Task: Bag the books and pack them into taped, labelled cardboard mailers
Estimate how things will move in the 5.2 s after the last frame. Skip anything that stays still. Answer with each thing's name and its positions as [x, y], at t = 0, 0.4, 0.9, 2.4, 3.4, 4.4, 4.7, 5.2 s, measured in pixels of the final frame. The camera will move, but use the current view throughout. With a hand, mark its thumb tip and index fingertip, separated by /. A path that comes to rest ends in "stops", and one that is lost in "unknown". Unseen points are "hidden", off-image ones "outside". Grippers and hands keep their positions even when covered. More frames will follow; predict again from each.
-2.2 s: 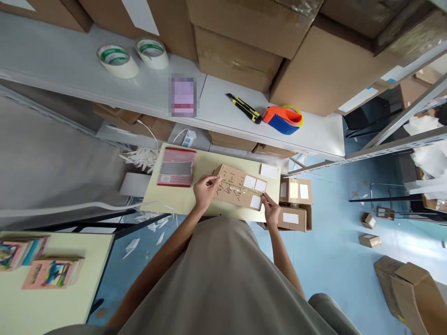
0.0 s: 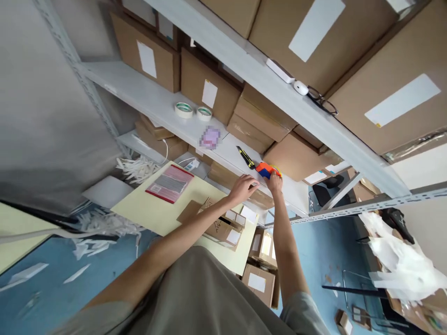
orange and blue tape dispenser: [267, 171] [253, 187] [223, 194] [215, 200] [202, 201] [229, 217] [234, 222] [231, 229]
left hand: [258, 186]/[259, 187] [241, 200]/[240, 198] [214, 209]/[214, 209] [192, 203]/[192, 208] [202, 217]/[199, 214] [210, 228]/[215, 218] [209, 228]/[214, 217] [206, 217]/[204, 218]
right hand: [265, 178]/[271, 173] [249, 192]/[248, 191] [217, 200]/[222, 199] [209, 206]/[225, 211] [195, 204]/[212, 212] [220, 222]/[236, 227] [224, 227]/[239, 230] [222, 232]/[232, 231]

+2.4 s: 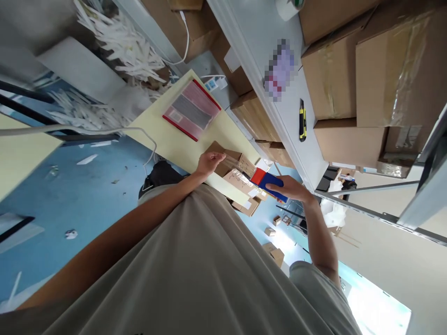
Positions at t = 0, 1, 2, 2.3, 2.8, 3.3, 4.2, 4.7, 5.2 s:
small brown cardboard box: [233, 168] [229, 173] [233, 174] [235, 174] [237, 175] [234, 175] [234, 175] [234, 175] [242, 177]
orange and blue tape dispenser: [270, 183] [254, 177] [265, 188] [261, 186] [251, 185] [257, 189] [267, 200] [257, 197] [297, 189]
left hand: [225, 155]/[223, 158] [225, 163]/[220, 157] [233, 178]/[238, 169] [232, 177]/[237, 167] [232, 168]/[227, 166] [229, 166]/[227, 164] [228, 165]/[224, 162] [227, 164]/[222, 159] [292, 197]/[302, 194]
right hand: [263, 187]/[272, 192] [245, 176]/[259, 187] [254, 188]/[267, 196] [252, 187]/[263, 193] [245, 187]/[250, 184] [251, 191]/[255, 189] [262, 199]/[266, 201] [252, 196]/[253, 196] [292, 194]/[292, 191]

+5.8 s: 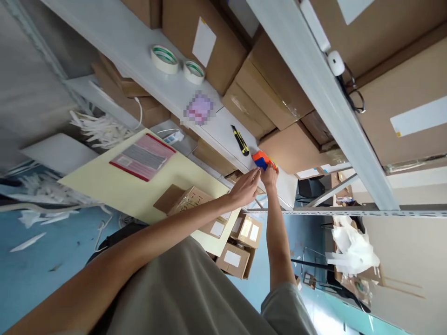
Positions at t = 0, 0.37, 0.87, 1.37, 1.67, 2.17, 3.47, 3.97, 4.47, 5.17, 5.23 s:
small brown cardboard box: [198, 209] [203, 214] [205, 214] [202, 214] [205, 195] [189, 200] [203, 193] [199, 192] [197, 193] [207, 201] [207, 201]
left hand: [255, 187]/[261, 171] [189, 201]/[185, 194] [193, 209]/[181, 208] [184, 201]/[177, 207] [170, 193]/[172, 190] [151, 201]/[156, 200] [194, 199]/[198, 190] [177, 216]/[173, 215] [172, 201]/[176, 205] [134, 159]/[134, 153] [134, 161]/[134, 155]
right hand: [263, 168]/[267, 163] [246, 200]/[255, 196] [221, 220]/[222, 226] [225, 222]/[218, 227] [218, 221]/[218, 221] [206, 226]/[202, 226] [215, 204]/[210, 199] [222, 187]/[221, 181] [221, 189]/[220, 191] [136, 166]/[144, 162] [142, 168]/[153, 167]

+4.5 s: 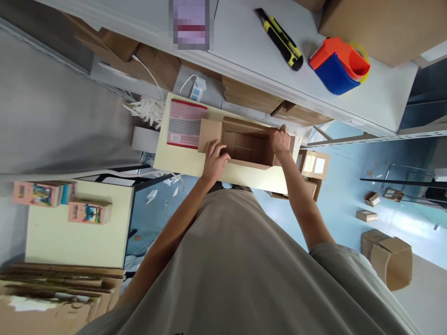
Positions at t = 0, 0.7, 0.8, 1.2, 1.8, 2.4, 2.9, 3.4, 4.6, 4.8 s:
small brown cardboard box: [244, 144] [258, 149] [258, 149] [258, 149] [258, 149] [244, 147] [248, 142] [250, 146] [245, 145] [246, 145]
red book in translucent bag: [186, 124] [185, 124] [188, 125] [188, 127] [176, 121] [263, 134] [249, 149] [253, 149] hidden hidden
left hand: [226, 159]/[230, 162] [177, 129]/[173, 122] [178, 130]/[175, 123] [178, 129]/[175, 125] [142, 105]/[171, 115] [244, 124]/[253, 112] [239, 147]/[245, 142] [240, 159]/[244, 134] [227, 144]/[215, 129] [224, 141]/[221, 133]
right hand: [269, 132]/[268, 134] [180, 137]/[184, 129] [186, 135]/[194, 130] [193, 134]/[200, 132] [187, 139]/[204, 141] [269, 156]/[279, 141] [274, 158]/[280, 141] [281, 155]/[288, 143] [271, 144]/[268, 145] [270, 150]/[269, 145]

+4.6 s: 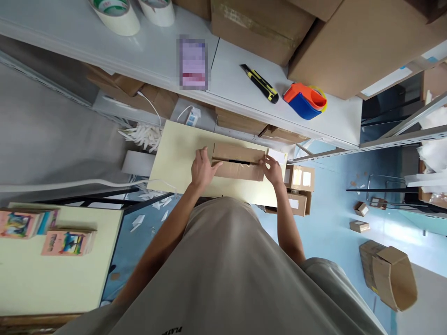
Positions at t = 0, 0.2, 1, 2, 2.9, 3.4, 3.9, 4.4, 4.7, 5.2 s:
small brown cardboard box: [237, 162] [238, 162] [242, 173] stops
orange and blue tape dispenser: [305, 100] [305, 100] [305, 100] [302, 98] [257, 149] [220, 165] [216, 176] [225, 181] [245, 176] [216, 166]
left hand: [221, 161]/[210, 149] [218, 159]/[215, 153] [221, 164]/[220, 162] [293, 120]/[299, 121] [248, 169]/[247, 164] [197, 155]/[209, 148] [189, 157]/[197, 161] [216, 168]/[214, 171] [207, 157]/[205, 163] [216, 161]/[214, 166]
right hand: [260, 159]/[258, 161] [260, 165]/[259, 161] [264, 177]/[264, 175] [299, 108]/[308, 95] [252, 160]/[257, 156] [217, 177]/[233, 166] [214, 190]/[227, 177] [220, 187]/[238, 182] [236, 182]/[257, 181] [204, 170]/[232, 172]

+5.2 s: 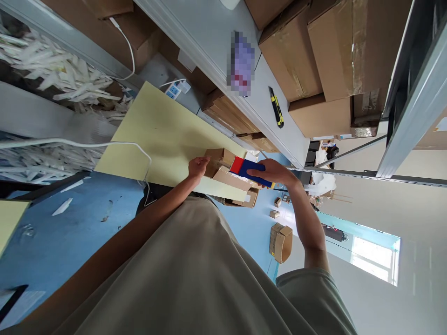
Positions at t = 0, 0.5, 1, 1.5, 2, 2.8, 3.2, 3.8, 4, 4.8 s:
small brown cardboard box: [225, 168] [226, 169] [223, 169] [227, 169] [226, 170] [223, 170] [222, 170] [223, 169] [226, 171] [251, 176]
orange and blue tape dispenser: [251, 172] [248, 169] [247, 171] [253, 174] [254, 177] [261, 181] [270, 187] [252, 182] [256, 182] [293, 131]
left hand: [210, 157]/[208, 162] [212, 160]/[212, 162] [214, 167]/[216, 153] [217, 169]/[221, 162] [214, 171]/[217, 160] [211, 162]/[208, 161] [211, 162]/[208, 162] [212, 162]/[209, 162] [216, 161]/[212, 157] [293, 156]/[304, 145]
right hand: [242, 174]/[256, 178] [238, 170]/[252, 176] [239, 172]/[252, 178] [246, 176]/[259, 178] [247, 180]/[255, 181] [257, 185]/[257, 185] [267, 187]/[269, 185] [249, 184]/[250, 182] [254, 182]/[255, 182] [291, 139]/[293, 134]

